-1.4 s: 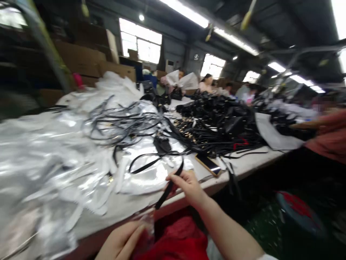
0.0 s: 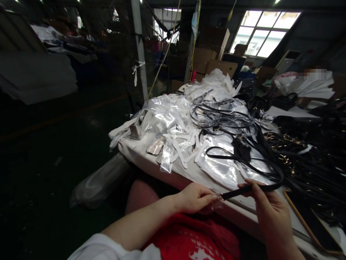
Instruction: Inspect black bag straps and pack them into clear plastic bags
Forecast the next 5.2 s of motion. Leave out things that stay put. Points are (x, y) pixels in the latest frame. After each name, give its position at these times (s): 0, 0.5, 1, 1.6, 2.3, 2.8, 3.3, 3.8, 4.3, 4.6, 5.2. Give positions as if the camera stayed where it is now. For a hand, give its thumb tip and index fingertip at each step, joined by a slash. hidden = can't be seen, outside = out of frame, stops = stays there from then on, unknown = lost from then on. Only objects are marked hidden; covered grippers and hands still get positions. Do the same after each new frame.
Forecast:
black bag strap: (265, 184) (265, 182) (259, 181) (236, 172) (224, 183) (222, 179) (232, 178) (244, 174) (224, 174) (214, 172) (227, 163)
long clear plastic sleeve: (215, 204) (214, 195) (211, 203) (212, 199) hidden hidden hidden hidden hidden hidden (203, 191)
left hand: (220, 197)/(220, 209) (221, 203)/(218, 205) (220, 203)/(219, 206) (216, 184)/(218, 202) (206, 181)/(203, 195) (207, 178)/(203, 191) (211, 174)/(209, 186) (212, 175)/(211, 187) (205, 169)/(205, 182) (206, 170)/(206, 183) (218, 167)/(218, 180)
right hand: (252, 186)/(246, 180) (249, 184)/(245, 178) (245, 184)/(239, 180) (219, 190)/(215, 184) (237, 171)/(233, 167) (235, 167)/(225, 164) (230, 169)/(223, 170) (300, 143)/(281, 143) (214, 165)/(208, 166) (221, 162)/(215, 162) (238, 149)/(227, 146)

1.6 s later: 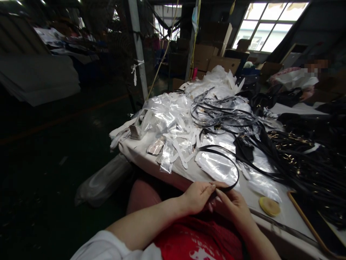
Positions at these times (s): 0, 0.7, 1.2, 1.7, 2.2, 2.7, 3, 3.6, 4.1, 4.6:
black bag strap: (237, 173) (224, 185) (222, 180) (233, 179) (245, 176) (225, 175) (214, 173) (228, 165) (228, 147) (237, 151)
long clear plastic sleeve: (212, 201) hidden hidden hidden hidden hidden hidden (202, 193) (211, 177) (220, 162)
left hand: (216, 185)/(218, 204) (206, 183)/(203, 196) (207, 179)/(203, 192) (211, 176)/(209, 188) (212, 176)/(211, 188) (205, 170)/(206, 183) (206, 171)/(206, 184) (218, 169)/(219, 182) (222, 148)/(225, 163) (220, 152)/(222, 167)
right hand: (219, 192)/(215, 186) (238, 173)/(233, 169) (236, 168)/(226, 165) (231, 170)/(224, 170) (306, 143)/(285, 143) (214, 167)/(208, 167) (222, 162)/(215, 163) (239, 151)/(227, 146) (245, 133)/(226, 132) (245, 136)/(230, 136)

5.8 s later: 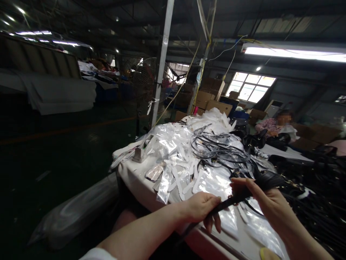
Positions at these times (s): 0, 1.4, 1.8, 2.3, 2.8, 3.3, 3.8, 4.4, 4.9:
black bag strap: (230, 201) (231, 206) (231, 210) (236, 204) (233, 208) (232, 209) (232, 214) (233, 211) (225, 209)
long clear plastic sleeve: (192, 227) (187, 234) (189, 241) (186, 238) (192, 240) (189, 237) (190, 239) (217, 217) (201, 239)
left hand: (222, 196)/(229, 214) (226, 219)/(218, 226) (231, 222)/(222, 230) (224, 215)/(219, 225) (230, 219)/(221, 229) (224, 203)/(231, 222) (226, 209)/(235, 231) (228, 218)/(221, 228) (221, 216)/(216, 228)
right hand: (246, 179)/(234, 181) (250, 192)/(243, 194) (247, 194)/(241, 196) (255, 192)/(251, 192) (244, 192)/(239, 195) (249, 195)/(243, 197) (245, 195)/(240, 198) (242, 195)/(233, 186) (230, 195)/(218, 191)

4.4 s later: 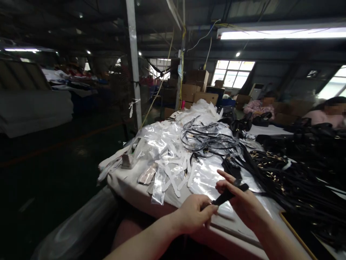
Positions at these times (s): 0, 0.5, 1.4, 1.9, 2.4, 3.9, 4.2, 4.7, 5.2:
black bag strap: (223, 198) (216, 197) (219, 196) (218, 195) (220, 191) (220, 205) (224, 192) (230, 168) (231, 171)
long clear plastic sleeve: (208, 208) (196, 232) (197, 232) hidden hidden (206, 216) (189, 228) (203, 202) (210, 196)
left hand: (218, 207)/(214, 217) (213, 206)/(210, 217) (214, 203)/(213, 215) (215, 202)/(215, 217) (215, 203)/(216, 216) (218, 227)/(214, 233) (226, 210)/(223, 213) (223, 170)/(231, 183) (222, 167)/(232, 177)
right hand: (228, 181)/(221, 174) (219, 183)/(208, 182) (236, 181)/(226, 179) (217, 194)/(207, 191) (216, 196)/(207, 192) (235, 180)/(224, 181) (242, 162)/(230, 165) (250, 128)/(237, 137) (243, 134)/(230, 141)

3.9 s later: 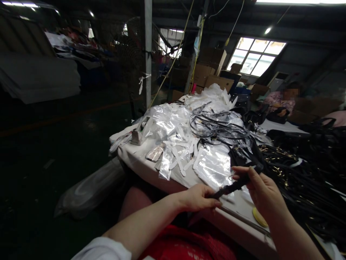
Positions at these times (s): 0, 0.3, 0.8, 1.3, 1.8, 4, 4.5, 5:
black bag strap: (229, 188) (240, 177) (252, 155) (251, 157) (246, 160) (178, 180) (133, 190) (199, 170)
long clear plastic sleeve: (214, 196) (199, 203) (217, 182) (225, 177) (228, 181) (181, 189) (136, 195) (193, 179)
left hand: (226, 206)/(219, 210) (242, 193)/(234, 196) (250, 155)/(250, 170) (250, 152)/(253, 164) (254, 146)/(249, 167) (125, 100)/(132, 106) (128, 137)/(128, 142) (175, 164)/(179, 165)
right hand: (251, 168)/(237, 168) (270, 150)/(251, 153) (299, 111)/(270, 123) (287, 118)/(260, 126) (263, 134)/(244, 137) unknown

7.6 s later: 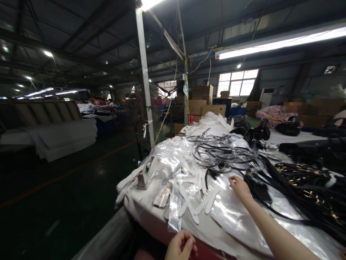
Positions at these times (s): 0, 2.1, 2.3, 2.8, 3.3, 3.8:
long clear plastic sleeve: (230, 206) hidden outside (241, 254) (250, 250) outside

